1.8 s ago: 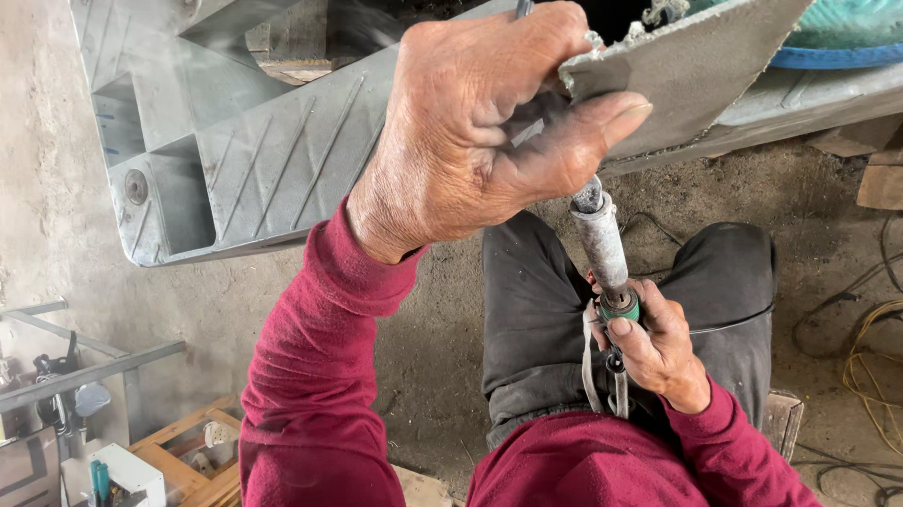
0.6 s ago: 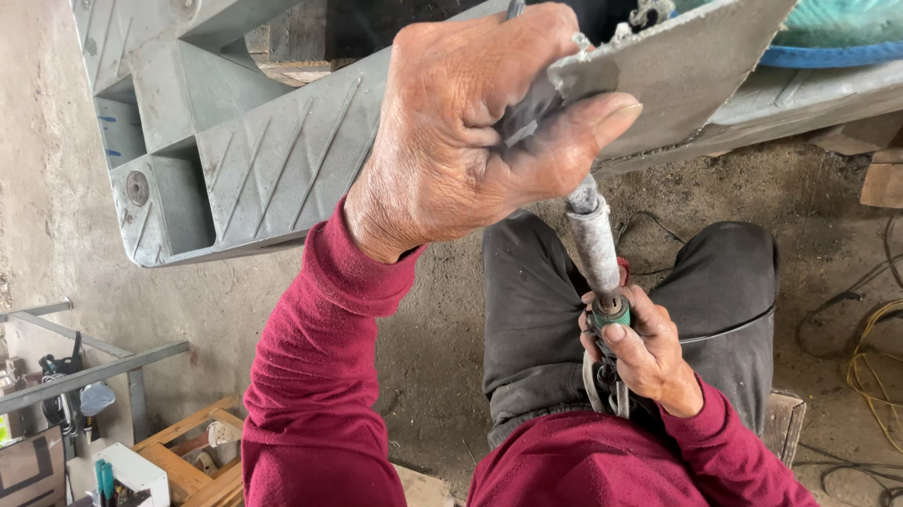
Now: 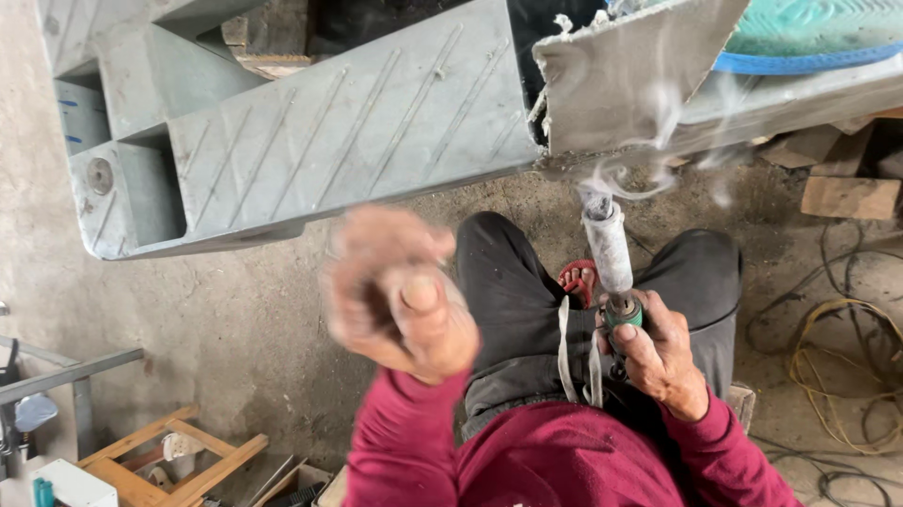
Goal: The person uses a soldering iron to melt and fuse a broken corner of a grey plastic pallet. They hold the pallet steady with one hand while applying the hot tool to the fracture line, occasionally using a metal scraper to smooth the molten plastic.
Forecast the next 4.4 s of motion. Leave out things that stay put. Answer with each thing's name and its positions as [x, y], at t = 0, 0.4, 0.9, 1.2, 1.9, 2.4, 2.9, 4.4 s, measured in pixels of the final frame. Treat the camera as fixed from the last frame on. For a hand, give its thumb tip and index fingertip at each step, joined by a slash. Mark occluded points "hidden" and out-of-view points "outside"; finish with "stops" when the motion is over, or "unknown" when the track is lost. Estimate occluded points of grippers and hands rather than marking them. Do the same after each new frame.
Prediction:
soldering iron with green handle: [614, 270] [661, 261] [732, 263] [766, 276] [789, 284] [795, 283] [801, 287] [680, 271]
left hand: [446, 253]/[432, 229] [676, 333]/[691, 284] [762, 335]/[779, 328] [800, 358]/[820, 355] [829, 372]/[848, 363] [837, 371]/[864, 358] [840, 376]/[863, 364] [702, 333]/[720, 321]
right hand: [621, 323]/[607, 303] [681, 319]/[682, 283] [790, 337]/[811, 282] [829, 354]/[857, 294] [857, 371]/[895, 304] [865, 374]/outside [872, 377]/outside [716, 328]/[719, 286]

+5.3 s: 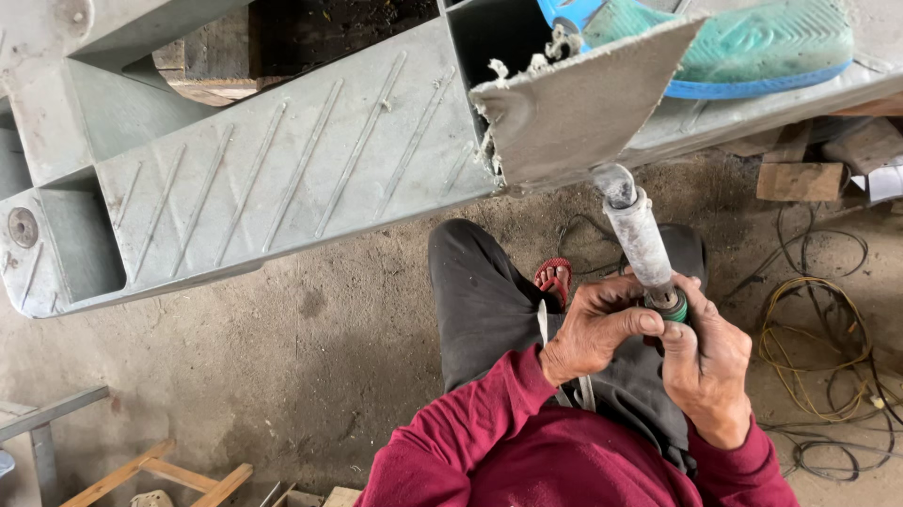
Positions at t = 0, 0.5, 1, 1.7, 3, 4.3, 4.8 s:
soldering iron with green handle: [649, 262] [606, 250] [586, 240] [586, 247] [579, 255] [573, 251] [571, 258]
left hand: [656, 320]/[669, 310] [604, 314]/[588, 272] [587, 133]/outside [565, 103]/[536, 89] [561, 120]/[511, 127] [546, 146]/[489, 30] [569, 129]/[518, 144]
right hand: [674, 314]/[677, 275] [619, 302]/[622, 262] [598, 312]/[586, 265] [596, 324]/[580, 297] [586, 333]/[567, 304] [578, 317]/[562, 292] [571, 334]/[556, 304]

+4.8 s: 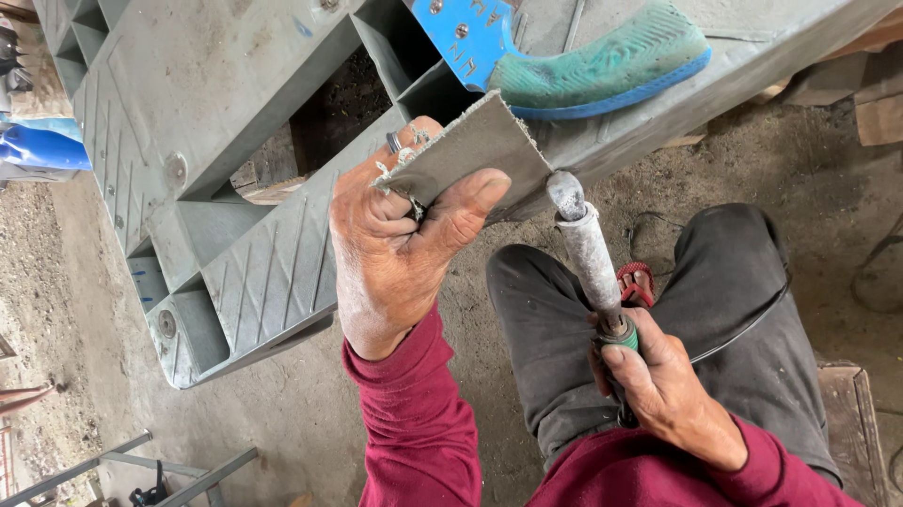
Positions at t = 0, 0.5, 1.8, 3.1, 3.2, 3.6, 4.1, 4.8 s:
soldering iron with green handle: [597, 276] [598, 279] [584, 280] [594, 278] [593, 279] [595, 277] [635, 271] [632, 259]
left hand: [505, 186]/[478, 202] [503, 187]/[477, 201] [503, 192]/[478, 187] [498, 195]/[479, 196] [497, 194]/[481, 196] [501, 198]/[479, 208] [497, 228]/[460, 173] [494, 197]/[483, 202]
right hand: [608, 348]/[592, 321] [603, 350]/[595, 333] [596, 339]/[588, 324] [600, 338]/[591, 321] [599, 340]/[590, 322] [597, 343]/[590, 319] [642, 330]/[624, 310] [652, 319]/[638, 292]

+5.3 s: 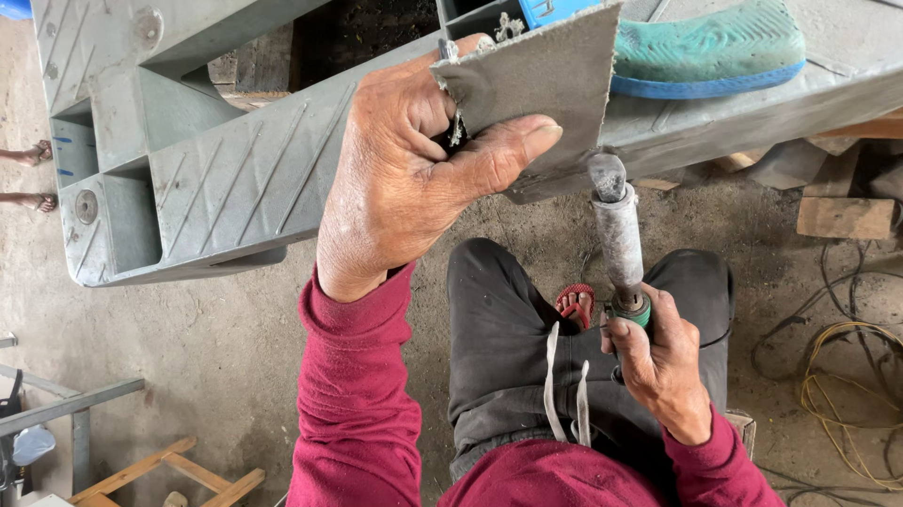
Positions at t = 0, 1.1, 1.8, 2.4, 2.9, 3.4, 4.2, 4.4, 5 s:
soldering iron with green handle: [622, 261] [621, 262] [582, 267] [567, 272] [630, 313] [615, 309] [624, 333] [634, 264] [595, 264]
left hand: [539, 141]/[499, 163] [544, 137]/[509, 150] [551, 140]/[487, 155] [542, 150]/[516, 140] [390, 374]/[396, 353] [406, 497]/[396, 479] unknown
right hand: [618, 316]/[619, 289] [614, 313]/[613, 293] [587, 321]/[586, 295] [574, 327]/[571, 305] [617, 362]/[608, 347] [601, 362]/[594, 341] [599, 343]/[597, 340] [606, 349]/[604, 320] [586, 336]/[588, 297]

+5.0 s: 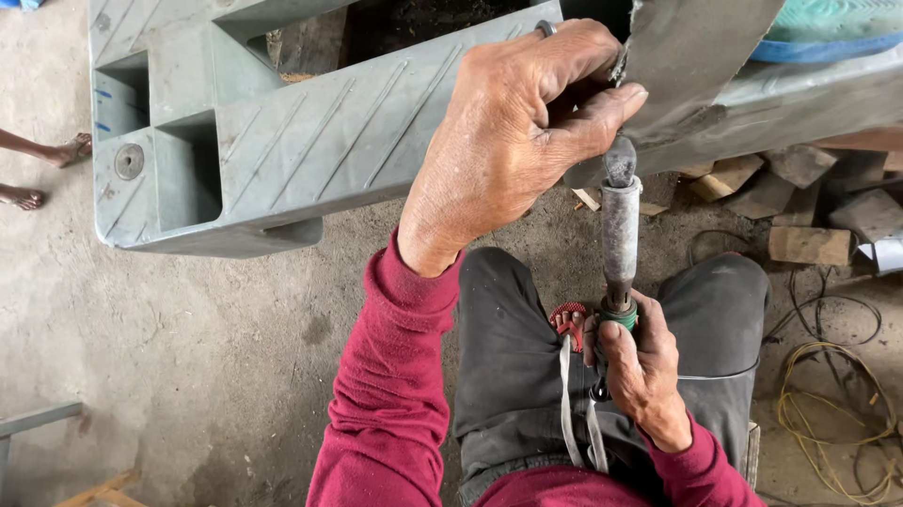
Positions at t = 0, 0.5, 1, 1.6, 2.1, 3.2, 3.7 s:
soldering iron with green handle: [619, 258] [611, 268] [726, 322] [834, 374] [866, 308] outside outside
left hand: [640, 96]/[596, 99] [643, 99]/[597, 96] [600, 261]/[606, 284] [742, 418]/[737, 417] [818, 352]/[816, 336] outside outside
right hand: [612, 324]/[610, 290] [611, 335]/[598, 309] [669, 384]/[677, 355] [750, 426]/[748, 405] [802, 360]/[792, 322] outside outside

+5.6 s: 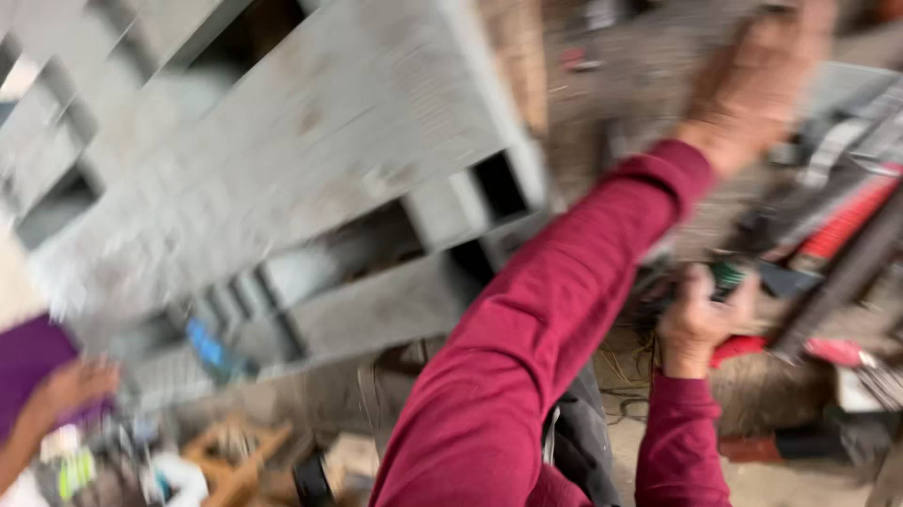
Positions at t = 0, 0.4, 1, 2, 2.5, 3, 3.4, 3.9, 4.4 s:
soldering iron with green handle: [773, 225] [722, 287] [655, 369] [555, 370] [461, 324] [442, 314] stops
small grey plastic scrap: hidden hidden [529, 295] [418, 332] [384, 343] [375, 325] stops
right hand: [701, 264]/[723, 256] [730, 224]/[741, 225] [671, 352]/[666, 358] [546, 368]/[542, 360] [457, 351]/[461, 335] [443, 341]/[448, 324] stops

